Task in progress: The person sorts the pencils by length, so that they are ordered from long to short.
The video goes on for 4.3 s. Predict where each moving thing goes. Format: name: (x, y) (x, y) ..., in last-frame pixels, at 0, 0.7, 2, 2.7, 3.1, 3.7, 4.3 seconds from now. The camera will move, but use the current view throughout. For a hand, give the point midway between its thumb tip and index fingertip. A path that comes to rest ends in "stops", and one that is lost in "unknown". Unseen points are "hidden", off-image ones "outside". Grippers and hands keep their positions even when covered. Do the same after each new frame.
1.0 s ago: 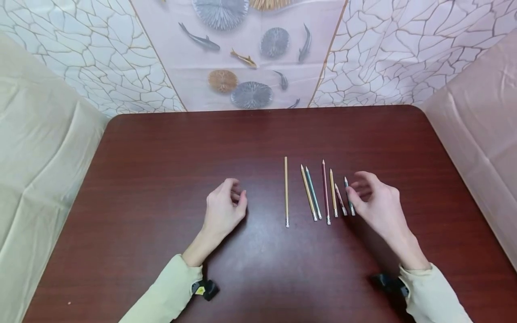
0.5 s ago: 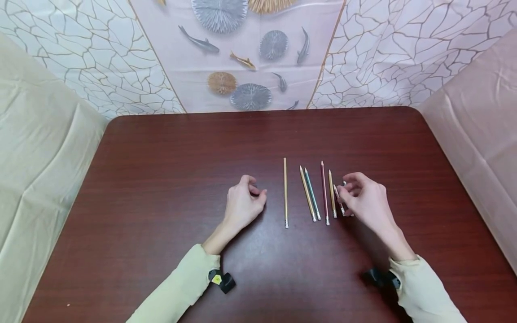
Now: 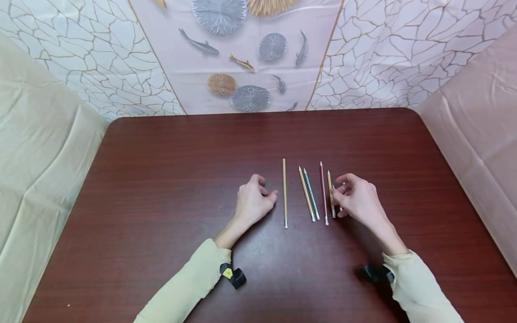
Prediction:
long unsharpened yellow pencil: (285, 194) (285, 194) (285, 194) (285, 194) (284, 194) (281, 191) (268, 192)
long red pencil: (323, 193) (323, 193) (324, 193) (322, 193) (320, 193) (319, 189) (308, 186)
left hand: (275, 186) (288, 186) (290, 188) (289, 192) (289, 192) (286, 191) (273, 188)
right hand: (338, 188) (333, 188) (329, 190) (328, 197) (327, 195) (327, 191) (312, 187)

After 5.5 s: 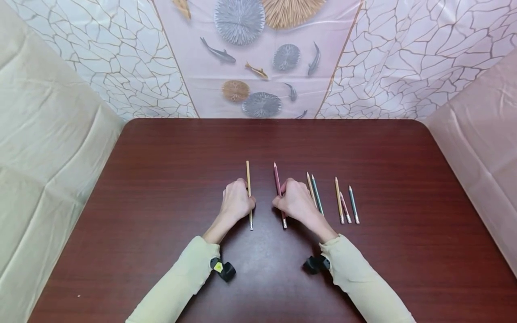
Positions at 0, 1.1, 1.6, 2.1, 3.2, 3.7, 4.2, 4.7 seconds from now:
long unsharpened yellow pencil: (250, 195) (237, 196) stops
long red pencil: (279, 195) (254, 198) (248, 197) (246, 199) stops
left hand: (255, 192) (241, 195) (240, 193) (241, 193) (241, 194) (240, 194) (240, 193) (245, 187)
right hand: (285, 196) (260, 200) (252, 197) (248, 198) (248, 198) (248, 198) (249, 197) (256, 197)

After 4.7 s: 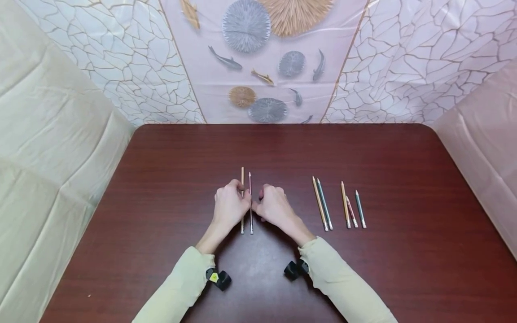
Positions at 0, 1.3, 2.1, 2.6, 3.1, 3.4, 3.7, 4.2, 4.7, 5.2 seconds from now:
left hand: (251, 190) (299, 193) (312, 195) (317, 194) (323, 197) (324, 198) (324, 198) (325, 199) stops
right hand: (262, 200) (316, 193) (335, 194) (338, 196) (339, 196) (339, 197) (338, 197) stops

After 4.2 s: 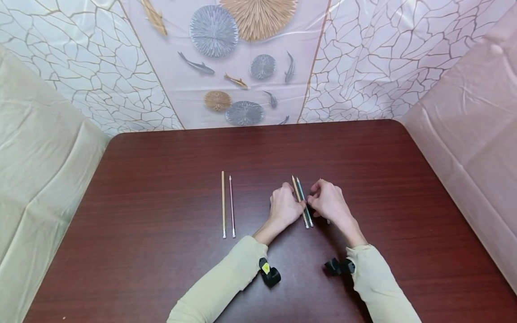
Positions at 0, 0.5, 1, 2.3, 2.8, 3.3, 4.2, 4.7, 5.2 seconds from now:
sharpened yellow pencil: (300, 202) (300, 202) (296, 203) (294, 203) (288, 202) (282, 203) (268, 202) (264, 202) (259, 204)
medium-length green pencil: (305, 202) (306, 202) (305, 201) (309, 201) (306, 200) (302, 202) (291, 201) (286, 202) (283, 203)
left hand: (303, 197) (303, 197) (302, 200) (301, 201) (294, 199) (287, 199) (275, 199) (270, 200) (266, 201)
right hand: (315, 195) (314, 195) (312, 196) (314, 198) (310, 198) (306, 198) (296, 197) (291, 199) (288, 200)

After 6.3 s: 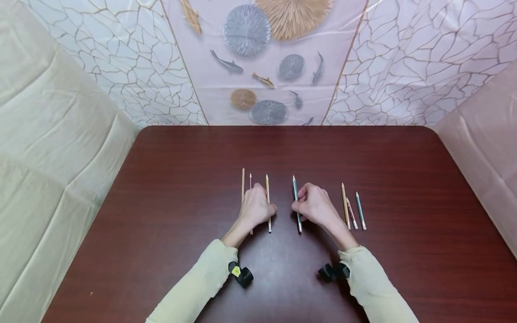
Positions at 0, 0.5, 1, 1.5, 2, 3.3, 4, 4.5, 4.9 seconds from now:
sharpened yellow pencil: (268, 203) (262, 202) (261, 205) (261, 205) (261, 207) (261, 209) stops
medium-length green pencil: (297, 204) (292, 204) (291, 205) (289, 204) (284, 208) (274, 212) stops
right hand: (303, 201) (300, 201) (300, 201) (299, 200) (294, 202) (282, 204) stops

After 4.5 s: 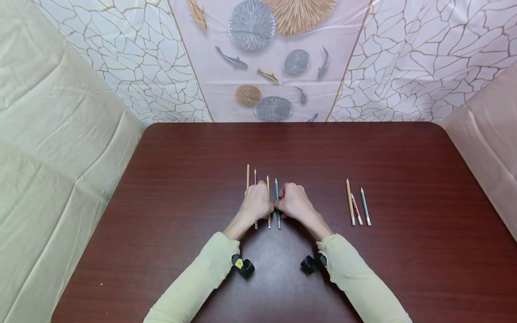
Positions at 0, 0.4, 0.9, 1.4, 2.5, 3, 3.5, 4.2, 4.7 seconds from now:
left hand: (273, 198) (273, 199) (273, 200) (275, 198) (292, 190) (296, 184) (306, 181) (318, 183) (322, 185)
right hand: (284, 200) (283, 201) (284, 201) (286, 200) (303, 193) (307, 187) (321, 184) (332, 184) (342, 185)

